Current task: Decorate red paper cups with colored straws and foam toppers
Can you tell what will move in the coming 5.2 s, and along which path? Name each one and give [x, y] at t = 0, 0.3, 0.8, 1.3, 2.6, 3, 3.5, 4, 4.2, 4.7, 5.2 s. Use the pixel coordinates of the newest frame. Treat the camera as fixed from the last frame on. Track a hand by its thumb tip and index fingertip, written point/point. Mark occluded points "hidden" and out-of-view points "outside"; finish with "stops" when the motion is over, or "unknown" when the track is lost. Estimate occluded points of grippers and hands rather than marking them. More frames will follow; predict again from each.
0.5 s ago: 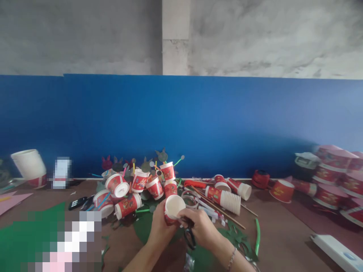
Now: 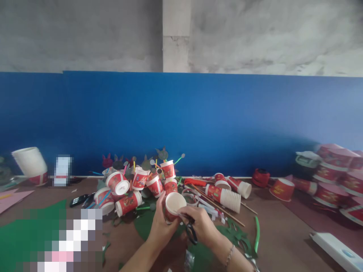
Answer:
red paper cup: [174, 207] [173, 205] [169, 203] [170, 202] [169, 202] [169, 201] [169, 203] [171, 203] [171, 204] stops
black-handled scissors: [191, 227] [190, 224] [185, 221] [184, 223] [183, 223] [188, 216] [183, 224] [191, 220] [184, 224] [192, 228] [195, 226]
left hand: [179, 216]/[168, 194] [174, 212]/[175, 213] [168, 208]/[169, 205] [168, 208]/[170, 205] [168, 208]/[169, 206] [168, 209]/[170, 207] [170, 208]/[172, 210] [170, 209]/[171, 210] [170, 208]/[171, 210] [171, 210]/[172, 211] [167, 208]/[157, 192]
right hand: [183, 217]/[177, 218] [182, 216]/[179, 210] [183, 218]/[181, 222] [184, 223]/[180, 221] [187, 225]/[179, 220] [179, 212]/[175, 222] [182, 223]/[179, 223] [180, 212]/[176, 222] [181, 222]/[179, 223] [180, 213]/[175, 222] [181, 205]/[177, 215]

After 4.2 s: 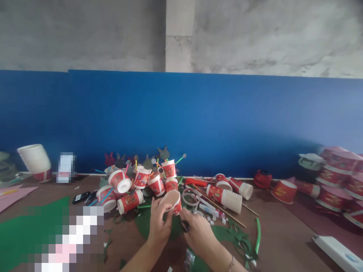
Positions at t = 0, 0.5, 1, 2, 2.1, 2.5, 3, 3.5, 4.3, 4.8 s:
red paper cup: [172, 203] [173, 204] [172, 206] [173, 200] [172, 199] [170, 206] [172, 210] [174, 205] [177, 213] [160, 200]
black-handled scissors: [185, 223] [193, 227] [197, 226] [199, 216] [199, 221] [199, 227] [196, 216] [199, 227] [204, 229] [190, 235]
left hand: [171, 208]/[172, 209] [172, 209]/[173, 210] [168, 207]/[158, 191] [175, 209]/[164, 192] [175, 208]/[164, 192] [176, 211]/[171, 198] [166, 203]/[166, 192] [179, 226]/[168, 191] [179, 222]/[176, 200] [167, 201]/[157, 194]
right hand: [182, 222]/[179, 222] [181, 212]/[176, 221] [182, 205]/[178, 214] [187, 208]/[184, 215] [186, 207]/[181, 217] [181, 215]/[180, 228] [184, 212]/[181, 204] [185, 211]/[181, 220] [185, 220]/[188, 242] [196, 233]/[188, 231]

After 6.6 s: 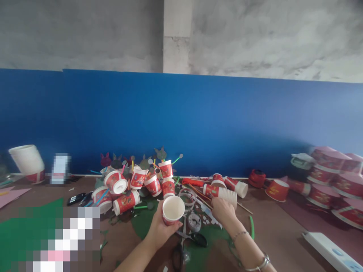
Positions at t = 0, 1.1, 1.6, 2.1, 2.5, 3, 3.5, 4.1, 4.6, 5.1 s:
red paper cup: [173, 211] [170, 210] [170, 209] [170, 210] [173, 213] [175, 216] [185, 226] [167, 213] [167, 213] [171, 214]
wooden chopstick: hidden [204, 208] [201, 221] [199, 229] [193, 222] [183, 229] [186, 236] [182, 204] [197, 196] [214, 186]
left hand: [180, 222]/[173, 201] [175, 214]/[173, 199] [174, 214]/[173, 200] [174, 214]/[173, 201] [178, 219]/[176, 203] [184, 226]/[177, 203] [184, 244]/[180, 215] [178, 217]/[175, 207] [179, 218]/[175, 207] [180, 223]/[171, 202]

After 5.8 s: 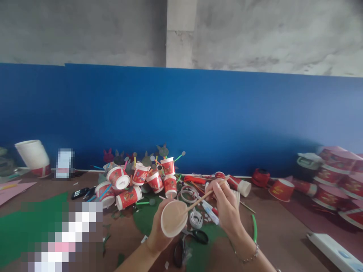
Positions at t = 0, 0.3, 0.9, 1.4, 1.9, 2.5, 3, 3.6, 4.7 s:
red paper cup: [174, 218] [173, 223] [174, 226] [180, 212] [179, 208] [153, 193] [172, 204] [173, 206] [178, 213]
wooden chopstick: [205, 196] [199, 199] [194, 205] [177, 220] [175, 230] [196, 236] [196, 206] [191, 216] [192, 219]
left hand: [187, 224]/[178, 200] [186, 222]/[179, 205] [184, 229]/[180, 208] [187, 229]/[179, 205] [183, 219]/[178, 198] [164, 196]/[153, 189] [170, 207]/[161, 192] [168, 207]/[163, 194] [169, 210]/[170, 200]
right hand: [214, 182]/[209, 190] [208, 183]/[204, 193] [203, 185]/[203, 195] [182, 200]/[187, 210] [188, 195]/[189, 199] [197, 238]/[201, 252] [182, 203]/[189, 217] [180, 212]/[186, 220] [186, 216]/[188, 220]

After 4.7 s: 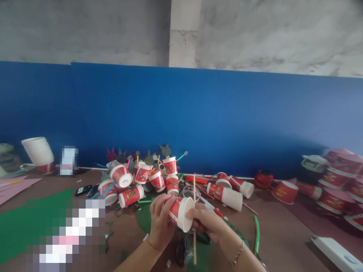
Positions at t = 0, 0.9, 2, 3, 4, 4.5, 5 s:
red paper cup: [181, 212] [182, 216] [175, 203] [173, 202] [177, 205] [179, 207] [183, 212]
wooden chopstick: [195, 219] [197, 224] [211, 231] [216, 231] [216, 231] [212, 231] [211, 237]
left hand: [171, 210]/[173, 199] [174, 213]/[174, 202] [181, 211]/[175, 197] [181, 210]/[173, 193] [183, 214]/[176, 195] [185, 217]/[179, 198] [186, 221]/[185, 204]
right hand: [188, 216]/[191, 220] [186, 212]/[192, 218] [191, 214]/[200, 244] [194, 212]/[204, 241] [192, 212]/[203, 242] [194, 218]/[205, 240] [189, 216]/[198, 241]

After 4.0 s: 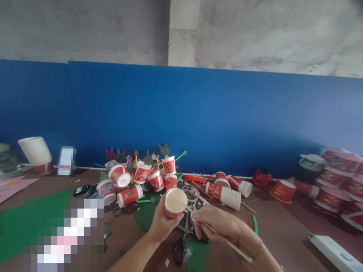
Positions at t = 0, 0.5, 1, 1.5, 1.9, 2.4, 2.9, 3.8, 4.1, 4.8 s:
red paper cup: [175, 204] [177, 207] [182, 211] [179, 208] [186, 218] [201, 237] [177, 208] [171, 201] [164, 194] [160, 196]
black-handled scissors: [185, 236] [185, 236] [185, 236] [185, 236] [185, 236] [185, 236] [185, 236] [185, 236] [185, 236] [178, 231]
wooden chopstick: [213, 230] [210, 230] [208, 236] [196, 222] [197, 230] [199, 225] [203, 190] [218, 218] [213, 239] [202, 211]
left hand: [182, 214]/[174, 194] [183, 216]/[178, 197] [184, 220]/[183, 203] [182, 218]/[178, 197] [195, 239]/[189, 205] [204, 269]/[200, 221] [185, 217]/[177, 198] [181, 211]/[171, 195] [163, 192]/[170, 193] [159, 192]/[167, 195]
right hand: [190, 212]/[201, 241] [192, 217]/[203, 239] [188, 215]/[196, 240] [191, 222]/[201, 242] [197, 189]/[198, 214] [194, 190]/[196, 197] [211, 182]/[211, 187] [213, 187]/[216, 193] [203, 209]/[200, 205] [191, 228]/[180, 217]

